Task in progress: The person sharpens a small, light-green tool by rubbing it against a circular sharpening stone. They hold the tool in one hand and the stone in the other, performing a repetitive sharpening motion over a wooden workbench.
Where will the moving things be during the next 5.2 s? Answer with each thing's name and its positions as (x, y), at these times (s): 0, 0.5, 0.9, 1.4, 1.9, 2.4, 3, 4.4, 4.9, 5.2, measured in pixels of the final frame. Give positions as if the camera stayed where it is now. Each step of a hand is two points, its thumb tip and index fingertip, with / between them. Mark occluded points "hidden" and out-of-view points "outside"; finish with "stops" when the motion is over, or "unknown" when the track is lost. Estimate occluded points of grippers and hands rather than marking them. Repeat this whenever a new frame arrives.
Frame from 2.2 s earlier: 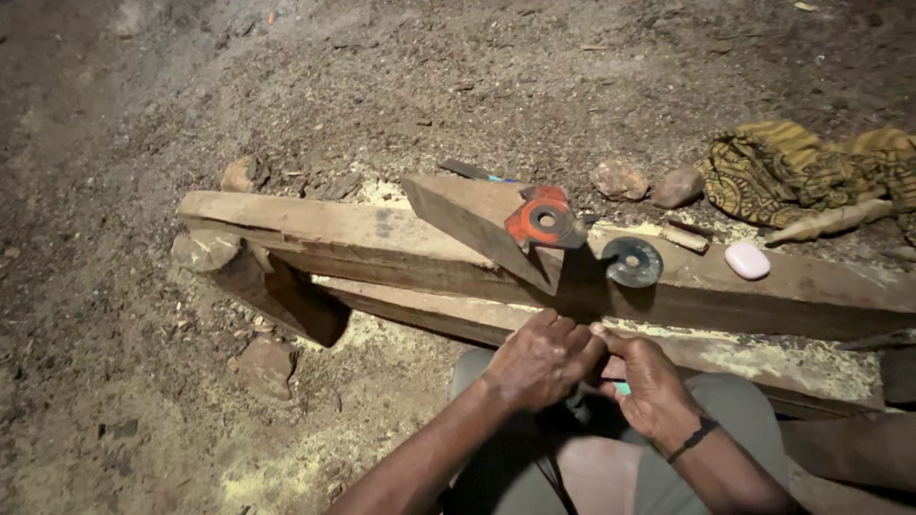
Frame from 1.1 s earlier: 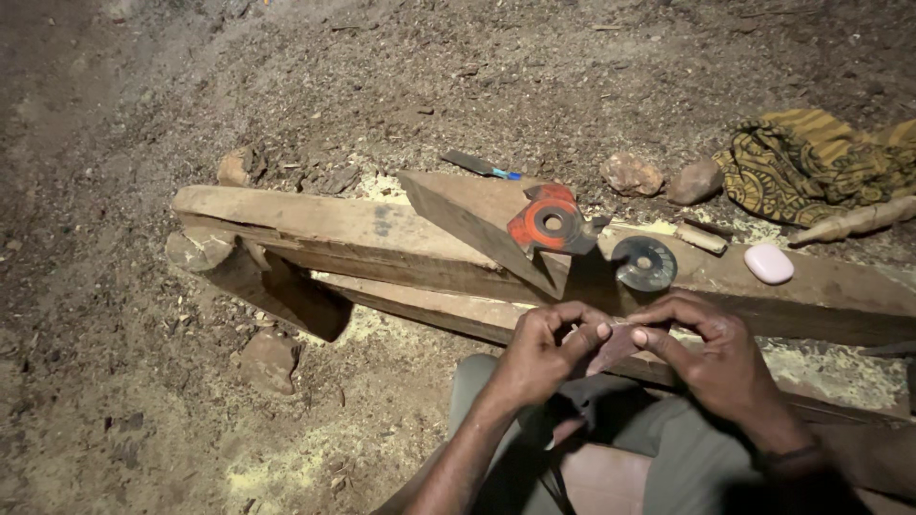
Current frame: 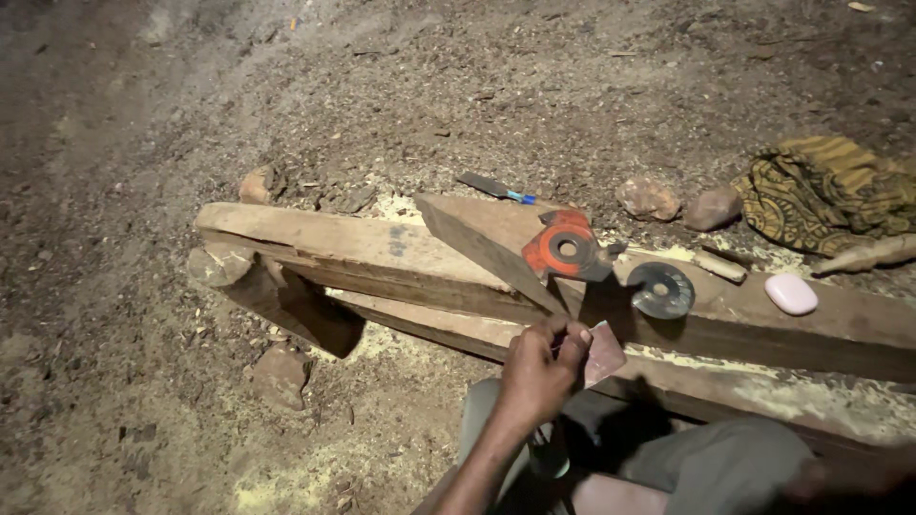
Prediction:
wooden-handled chisel with blue collar: (527, 199) (527, 199) (527, 199) (527, 199) (519, 168) (492, 85) (411, 204) (311, 150) (308, 153) (294, 144)
long maroon sandpaper strip with green backing: (600, 358) (605, 347) (599, 338) (498, 270) (454, 271) (415, 278) (390, 309) (365, 253) (335, 199) (330, 232)
left hand: (582, 332)/(582, 343) (590, 322)/(592, 338) (589, 312)/(595, 325) (481, 266)/(481, 261) (447, 279)/(425, 253) (399, 249)/(415, 243) (343, 275)/(365, 270) (360, 247)/(361, 262) (338, 216)/(341, 204) (329, 259)/(335, 235)
right hand: (678, 331)/(675, 320) (706, 318)/(697, 315) (743, 291)/(730, 291) (576, 202)/(578, 192) (560, 184)/(567, 171) (579, 63)/(585, 69) (531, 143)/(514, 150) (342, 145)/(340, 183) (360, 130)/(355, 154) (329, 139)/(327, 167)

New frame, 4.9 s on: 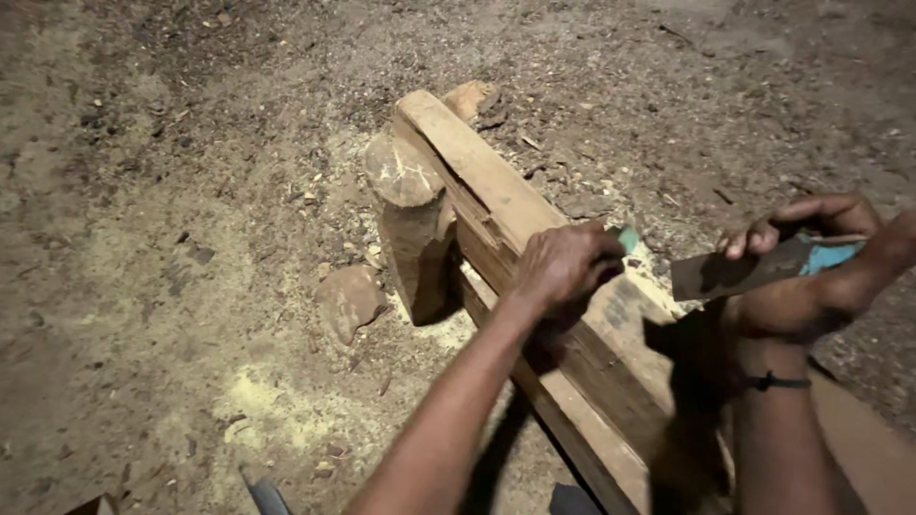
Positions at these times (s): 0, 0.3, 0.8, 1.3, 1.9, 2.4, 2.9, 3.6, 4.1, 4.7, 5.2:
wooden-handled chisel with blue collar: (837, 257) (801, 206) (698, 205) (670, 197) (641, 195) (584, 192) (610, 220) (823, 307) hidden hidden outside
long maroon sandpaper strip with green backing: (624, 240) (587, 281) (581, 277) (568, 292) (567, 285) (565, 286) (570, 278) (597, 289) (766, 435) outside (622, 495)
left hand: (610, 266)/(624, 252) (560, 318)/(590, 291) (577, 296)/(585, 284) (561, 273)/(526, 290) (564, 261)/(534, 279) (549, 259)/(537, 265) (559, 261)/(541, 261) (614, 290)/(599, 297) outside unknown
right hand: (904, 251)/(790, 250) (799, 208)/(703, 223) (697, 201)/(652, 220) (669, 191)/(626, 216) (620, 175)/(608, 219) (554, 178)/(564, 219) (574, 204)/(582, 246) (715, 323)/(706, 322) outside outside outside

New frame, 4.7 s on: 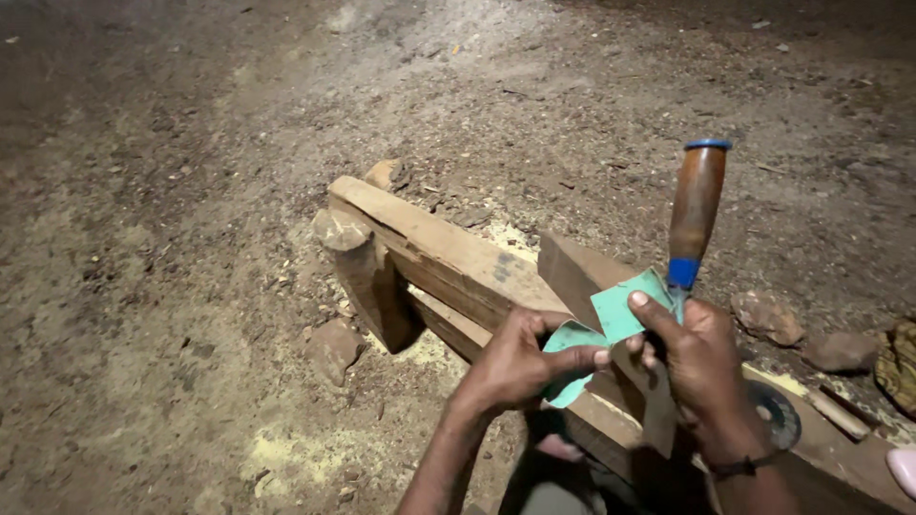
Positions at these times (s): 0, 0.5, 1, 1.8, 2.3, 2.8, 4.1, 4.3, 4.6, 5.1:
wooden-handled chisel with blue collar: (683, 275) (813, 351) outside (829, 333) (851, 354) (765, 279) (659, 259) stops
long maroon sandpaper strip with green backing: (570, 358) (502, 368) (566, 166) (665, 259) (732, 322) stops
small maroon sandpaper piece with green backing: (630, 306) (863, 263) (903, 348) (846, 394) (892, 403) (865, 398) (718, 360) (713, 363) (709, 375) (709, 396)
left hand: (604, 363)/(600, 347) (535, 321)/(529, 320) (583, 146)/(575, 136) outside/(875, 278) outside/(897, 358) (849, 358)/(837, 371) (714, 369)/(719, 343) (697, 369)/(705, 348) (694, 378)/(694, 367) (698, 383)/(695, 379)
right hand: (635, 299)/(634, 318) (863, 253)/(855, 275) (906, 344)/(901, 355) (855, 375)/(838, 374) (885, 392)/(869, 392) (801, 304)/(802, 288) (740, 386)/(730, 364) (735, 387)/(725, 364) (718, 398)/(711, 387) (725, 407)/(710, 398)

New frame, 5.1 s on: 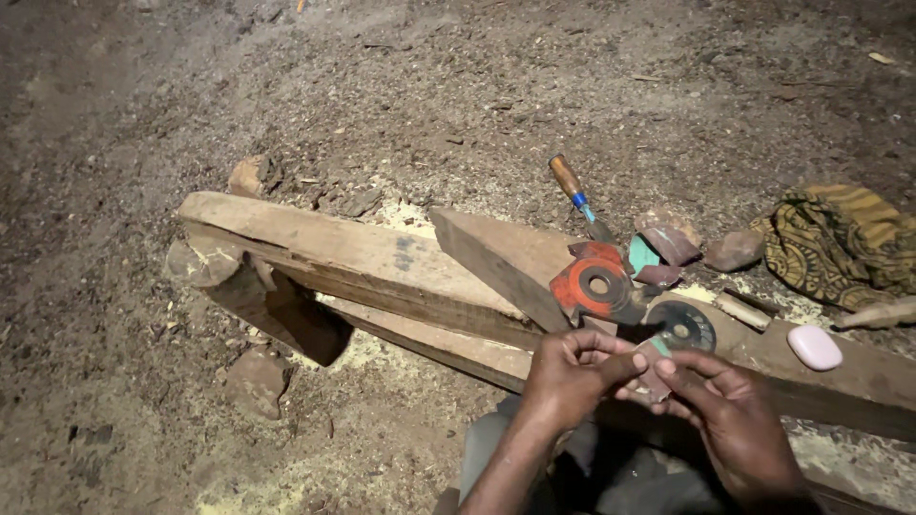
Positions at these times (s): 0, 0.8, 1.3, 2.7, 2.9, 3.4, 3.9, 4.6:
small maroon sandpaper piece with green backing: (653, 365) (703, 350) (690, 301) (702, 333) (668, 339) (618, 333) (563, 388) (548, 363)
orange metal cutter head: (598, 285) (598, 285) (623, 278) (616, 314) (609, 335) (576, 347) (568, 347) (560, 349)
left hand: (640, 359)/(636, 353) (623, 341)/(608, 300) (682, 344)/(675, 258) (623, 351)/(622, 291) (576, 343)/(605, 301) (470, 309)/(525, 329) (485, 315)/(534, 343) (492, 317)/(541, 305)
right hand: (669, 371)/(653, 362) (716, 348)/(700, 340) (701, 298)/(687, 286) (714, 338)/(694, 311) (677, 340)/(663, 320) (619, 335)/(613, 320) (566, 389)/(566, 368) (538, 371)/(552, 357)

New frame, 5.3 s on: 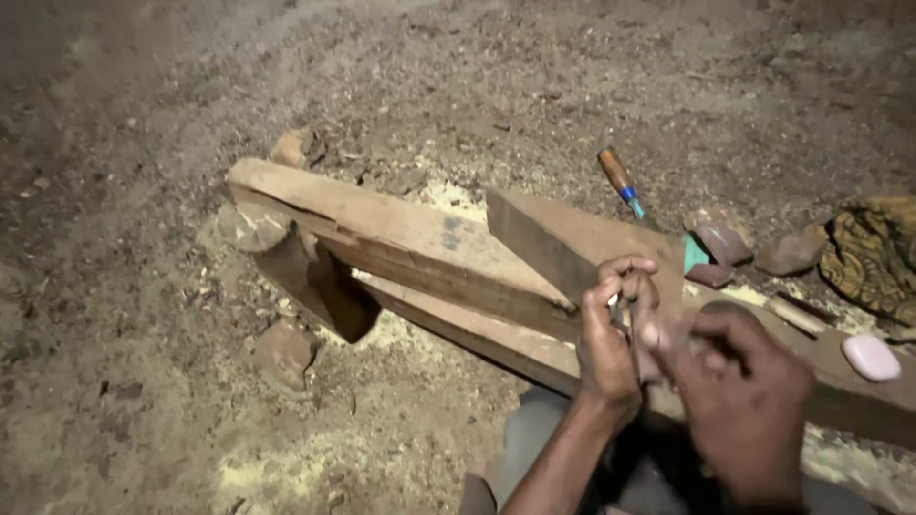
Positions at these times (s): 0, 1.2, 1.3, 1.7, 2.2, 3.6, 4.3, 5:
small maroon sandpaper piece with green backing: (651, 349) (652, 369) (662, 345) (647, 325) (651, 357) (645, 372) (635, 325) (629, 351)
orange metal cutter head: (628, 332) (630, 340) (636, 337) (626, 347) (626, 329) (621, 339) (613, 336) (607, 312)
left hand: (605, 280)/(650, 267) (597, 284)/(659, 277) (595, 290)/(661, 282) (598, 296)/(645, 292) (592, 292)/(648, 275) (592, 286)/(674, 280) (583, 285)/(641, 238) (582, 288)/(639, 234)
right hand: (655, 342)/(668, 326) (654, 345)/(669, 338) (660, 342)/(670, 336) (658, 319)/(672, 301) (659, 372)/(666, 326) (647, 340)/(656, 349) (630, 326)/(639, 331) (626, 326)/(634, 326)

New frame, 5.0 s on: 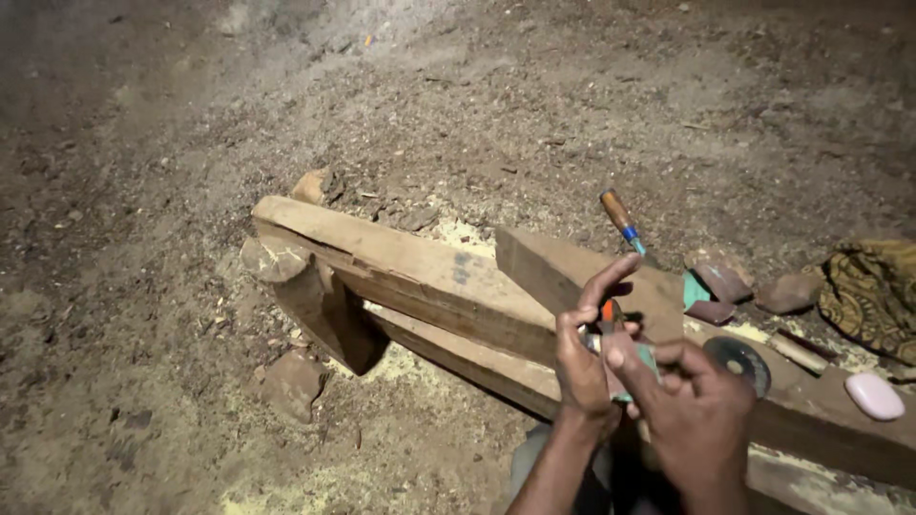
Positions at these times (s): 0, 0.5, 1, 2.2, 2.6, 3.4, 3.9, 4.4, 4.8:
small maroon sandpaper piece with green backing: (630, 368) (635, 347) (643, 356) (648, 369) (635, 349) (660, 380) (638, 365) (652, 358) (642, 357)
orange metal cutter head: (608, 329) (609, 329) (611, 337) (614, 325) (614, 327) (635, 330) (623, 327) stops
left hand: (584, 305)/(636, 257) (585, 307)/(627, 259) (587, 302)/(613, 250) (586, 304)/(629, 249) (586, 318)/(630, 264) (608, 307)/(647, 250) (601, 315)/(638, 257) (601, 322)/(642, 266) (604, 314)/(640, 255)
right hand: (627, 343)/(634, 344) (625, 345)/(632, 352) (639, 354)/(638, 336) (628, 346)/(643, 346) (628, 367)/(632, 360) (641, 355)/(646, 350) (627, 367)/(634, 361) stops

